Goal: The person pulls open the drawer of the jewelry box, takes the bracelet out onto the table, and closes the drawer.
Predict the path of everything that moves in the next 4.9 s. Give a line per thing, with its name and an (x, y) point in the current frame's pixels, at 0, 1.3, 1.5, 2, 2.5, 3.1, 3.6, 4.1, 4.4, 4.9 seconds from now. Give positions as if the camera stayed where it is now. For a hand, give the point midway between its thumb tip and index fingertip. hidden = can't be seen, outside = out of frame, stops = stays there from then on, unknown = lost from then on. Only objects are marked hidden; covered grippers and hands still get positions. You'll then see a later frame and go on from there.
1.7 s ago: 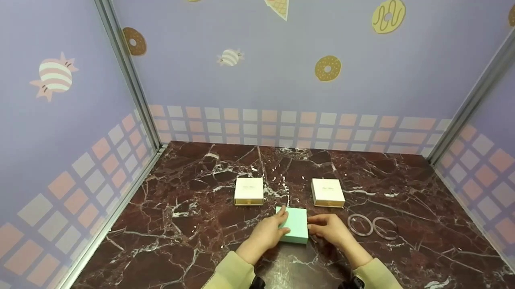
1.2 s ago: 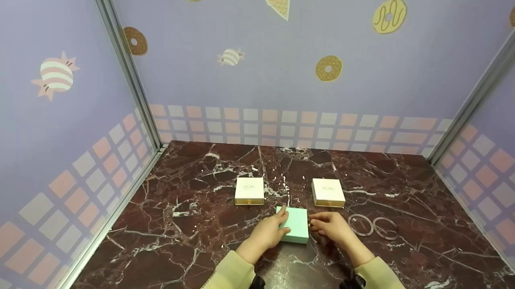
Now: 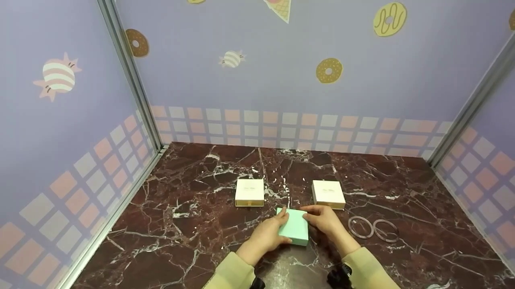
mint green jewelry box: (294, 226) (294, 222) (294, 222) (294, 223) (294, 223) (292, 219) (289, 208) (286, 198) stops
left hand: (287, 223) (277, 210) (280, 212) (280, 212) (280, 213) (278, 209) (275, 198) (272, 188) stops
right hand: (300, 209) (303, 221) (303, 222) (306, 215) (305, 215) (303, 211) (300, 200) (297, 191) stops

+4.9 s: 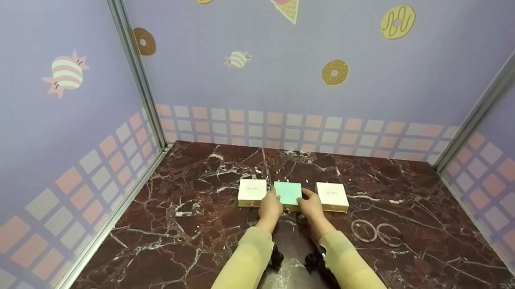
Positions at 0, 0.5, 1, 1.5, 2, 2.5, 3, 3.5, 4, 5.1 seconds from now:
white jewelry box with drawer: (332, 197) (332, 197) (332, 197) (332, 197) (331, 196) (330, 200) (329, 206) (327, 212) (325, 220) (312, 229)
left hand: (272, 186) (277, 184) (298, 178) (311, 180) (316, 186) (315, 192) (313, 196) (312, 202) (310, 210) (295, 220)
right hand: (298, 190) (300, 187) (316, 179) (340, 180) (344, 191) (340, 197) (338, 201) (336, 207) (335, 214) (321, 223)

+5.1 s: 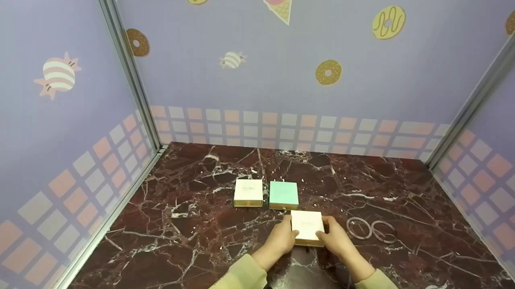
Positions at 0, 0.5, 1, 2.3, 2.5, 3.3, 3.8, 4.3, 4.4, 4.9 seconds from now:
right hand: (317, 222) (309, 221) (308, 221) (307, 221) (314, 223) (308, 236) (309, 236) (309, 232) (309, 230) (310, 227)

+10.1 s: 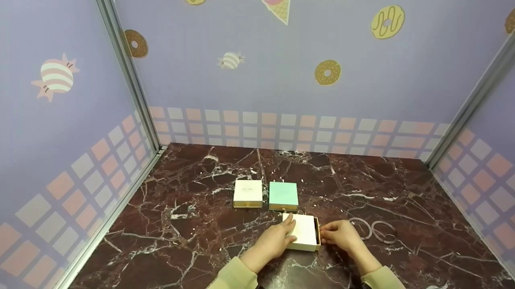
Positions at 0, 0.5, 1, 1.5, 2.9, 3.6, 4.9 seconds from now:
right hand: (317, 230) (319, 230) (321, 231) (324, 231) (332, 232) (336, 233) (338, 233)

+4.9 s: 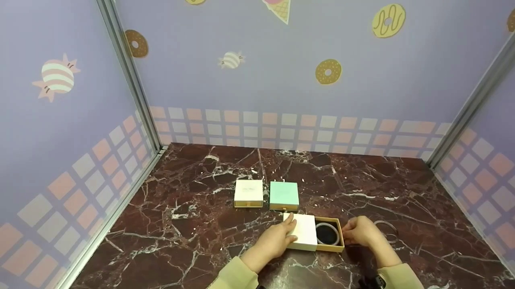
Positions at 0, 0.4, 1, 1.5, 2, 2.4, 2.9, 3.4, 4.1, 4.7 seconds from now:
right hand: (339, 233) (340, 233) (342, 233) (343, 233) (344, 226) (336, 215) (326, 223) (323, 227) (320, 228) (319, 225)

